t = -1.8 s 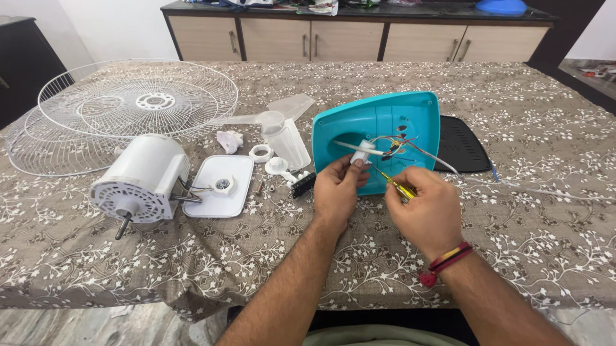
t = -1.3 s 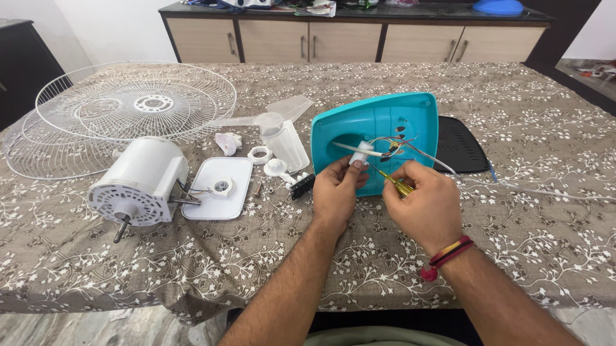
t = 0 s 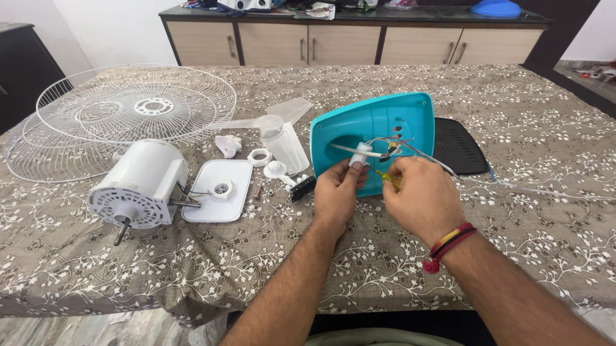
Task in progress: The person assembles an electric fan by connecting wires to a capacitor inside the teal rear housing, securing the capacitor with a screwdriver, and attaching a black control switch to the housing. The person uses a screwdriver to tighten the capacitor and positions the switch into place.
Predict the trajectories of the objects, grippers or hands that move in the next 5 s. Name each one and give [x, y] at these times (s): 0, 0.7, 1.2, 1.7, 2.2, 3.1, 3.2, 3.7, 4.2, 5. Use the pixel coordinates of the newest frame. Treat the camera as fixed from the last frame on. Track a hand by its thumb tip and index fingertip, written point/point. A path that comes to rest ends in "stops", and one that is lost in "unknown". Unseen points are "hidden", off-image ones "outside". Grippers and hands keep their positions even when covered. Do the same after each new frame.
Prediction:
yellow screwdriver: [389, 178] [387, 179] [384, 178] [387, 176] [377, 173] [396, 188] [403, 182] [406, 193] [413, 187] [396, 182]
white cylindrical capacitor: [360, 155] [358, 155] [357, 155] [357, 155] [358, 154] [355, 155] [358, 156] [364, 153] [359, 147] [374, 134]
left hand: [357, 163]/[361, 161] [357, 163]/[361, 159] [356, 164]/[361, 160] [356, 161]/[362, 160] [356, 161]/[362, 161] [363, 164]/[352, 156] [367, 168]/[349, 154] [336, 170]/[316, 163] [315, 156]/[302, 146] [357, 173]/[344, 150]
right hand: [389, 182]/[393, 175] [386, 181]/[390, 175] [384, 182]/[387, 179] [388, 179]/[392, 172] [384, 180]/[382, 180] [398, 187]/[400, 193] [402, 188]/[403, 189] [403, 194]/[404, 187] [409, 191]/[405, 177] [405, 189]/[394, 174]

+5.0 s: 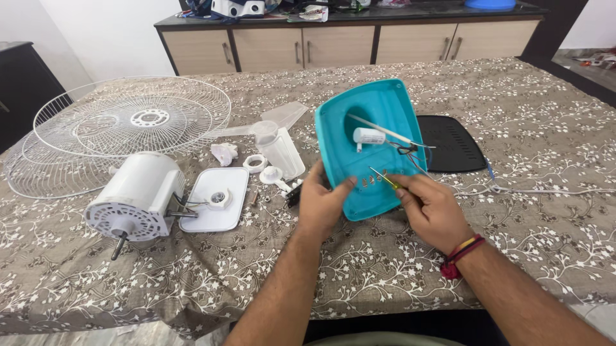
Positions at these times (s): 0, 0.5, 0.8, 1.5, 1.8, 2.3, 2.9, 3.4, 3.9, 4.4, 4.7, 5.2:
teal fan housing: [372, 149] [374, 153] [376, 153] [375, 153] [375, 154] [374, 152] [374, 149] [371, 170] [362, 168] stops
yellow screwdriver: [393, 184] [401, 149] [391, 159] [381, 154] [386, 177] [392, 178] [390, 203] [390, 199] [391, 192] [380, 184] [377, 186] hidden
white cylindrical capacitor: [369, 136] [373, 137] [375, 139] [366, 136] [372, 138] [370, 137] [370, 134] [367, 154] [358, 154] stops
left hand: [353, 176]/[340, 153] [345, 170]/[339, 149] [346, 173]/[345, 156] [345, 172]/[345, 155] [343, 169]/[338, 149] [343, 172]/[338, 149] [346, 179]/[337, 151] [334, 155]/[336, 150] [343, 167]/[330, 155] stops
right hand: [401, 190]/[390, 176] [402, 159]/[394, 140] [384, 153]/[380, 128] [376, 145]/[369, 131] [377, 184]/[389, 175] [395, 185]/[387, 173] [391, 212]/[384, 194] [397, 201]/[394, 188] [377, 192]/[384, 187] [369, 187]/[377, 182] [366, 192]/[371, 184] [368, 194]/[359, 176]

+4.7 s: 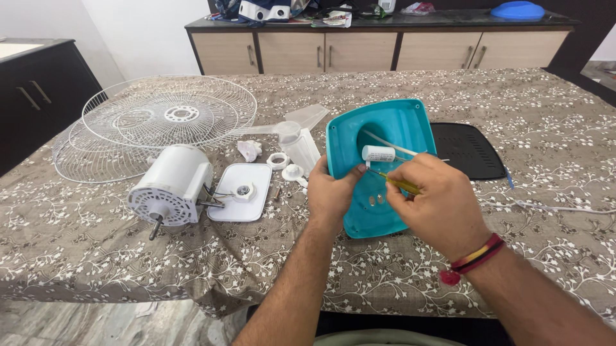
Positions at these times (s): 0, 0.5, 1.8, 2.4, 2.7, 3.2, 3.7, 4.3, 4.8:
yellow screwdriver: [398, 183] hidden hidden [382, 172] [383, 173] [386, 176] [389, 179] [425, 203] [447, 196]
left hand: [364, 166]/[351, 157] [365, 165]/[352, 156] [361, 165]/[350, 154] [363, 167]/[347, 153] [364, 167]/[349, 154] [365, 167]/[352, 155] [363, 170]/[352, 159] [367, 196]/[363, 182] [349, 176]/[351, 169]
right hand: [388, 187]/[393, 180] [389, 190]/[381, 173] [397, 179]/[387, 170] [386, 177]/[397, 175] [385, 183]/[386, 168] [394, 180]/[388, 169] [391, 186]/[393, 177] [425, 210]/[421, 198] [437, 200]/[440, 191]

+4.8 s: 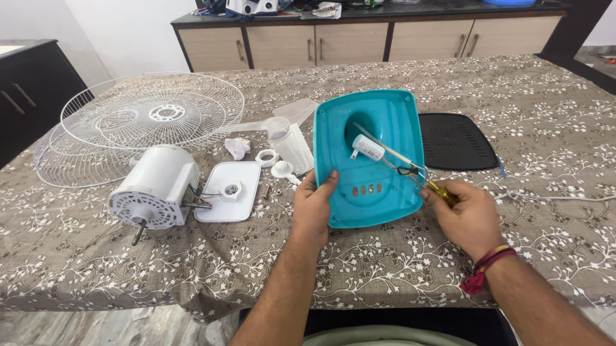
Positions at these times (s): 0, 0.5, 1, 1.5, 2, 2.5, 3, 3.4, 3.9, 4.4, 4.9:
yellow screwdriver: [436, 189] [439, 171] [477, 169] [464, 171] stops
white power cord: [502, 196] [502, 196] [502, 196] [502, 196] [502, 196] [502, 196] [502, 196] [502, 196] [502, 196] [444, 146] [438, 91]
left hand: [335, 172]/[338, 166] [333, 173]/[337, 168] [332, 173]/[337, 168] [332, 173]/[337, 167] [335, 174]/[339, 169] [336, 171]/[341, 168] [335, 171]/[341, 167] [337, 172]/[342, 169] [334, 169]/[341, 165] [342, 173]/[324, 149] [350, 124]/[347, 99]
right hand: [426, 194]/[429, 185] [436, 175]/[429, 164] [473, 174]/[471, 165] [412, 176]/[413, 151] [388, 133]/[388, 127] [380, 138]/[376, 128] [394, 121]/[384, 116] [377, 133]/[371, 130] [414, 132]/[427, 139] [438, 150]/[437, 147] [428, 109]/[417, 106]

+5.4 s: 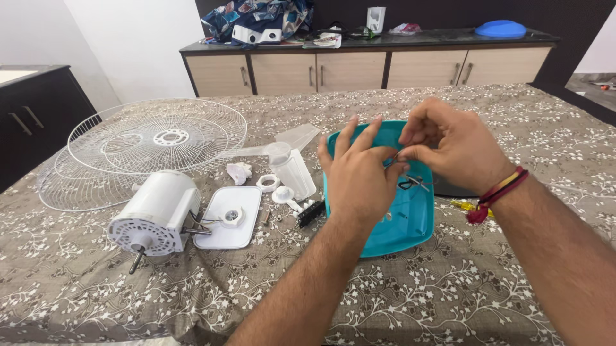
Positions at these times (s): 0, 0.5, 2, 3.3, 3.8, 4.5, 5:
teal fan housing: [380, 188] [380, 188] [379, 184] [384, 189] [392, 183] [388, 185] [385, 186]
white power cord: [424, 146] [413, 140] [352, 117] [444, 164] [468, 183] [457, 193] [477, 214]
left hand: [405, 166]/[397, 153] [383, 162]/[380, 162] [376, 151]/[358, 119] [376, 155]/[367, 132] [364, 175]/[349, 141] [337, 171]/[339, 135] [338, 178]/[324, 143]
right hand: [406, 151]/[410, 131] [422, 144]/[414, 138] [376, 111]/[366, 109] [409, 157]/[397, 155] [466, 148]/[458, 143] [447, 190]/[476, 194] [469, 174]/[484, 159]

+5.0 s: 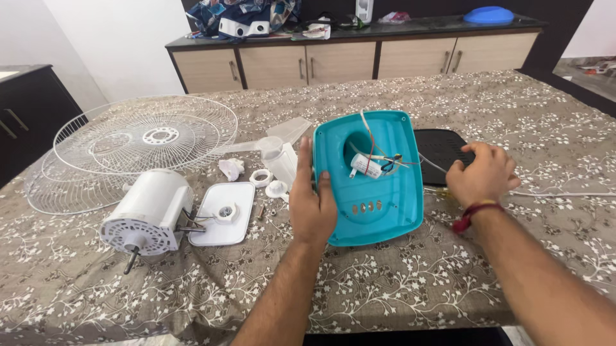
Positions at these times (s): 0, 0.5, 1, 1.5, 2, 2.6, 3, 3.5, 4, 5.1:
teal fan housing: [369, 178] [367, 181] [389, 178] [379, 178] [380, 180] [379, 177] stops
black push-button switch: hidden hidden hidden [304, 204] [304, 209] [368, 218] [385, 202] [382, 210] stops
white cylindrical capacitor: [367, 166] [364, 171] [385, 172] [377, 168] stops
left hand: [324, 171]/[308, 137] [312, 187]/[315, 193] [337, 199]/[336, 182] [312, 196]/[310, 194] [304, 215]/[302, 201] [361, 231]/[360, 202] [339, 206]/[320, 183] [354, 208]/[345, 194] [365, 213]/[349, 199] [370, 220]/[349, 198]
right hand: [454, 163]/[468, 148] [367, 251]/[372, 237] [369, 251]/[366, 246] [370, 250]/[371, 245] [377, 235]/[384, 233] [386, 226]/[385, 206] [401, 209]/[409, 198] [396, 214]/[400, 204] [391, 222]/[395, 201] [389, 218]/[385, 202]

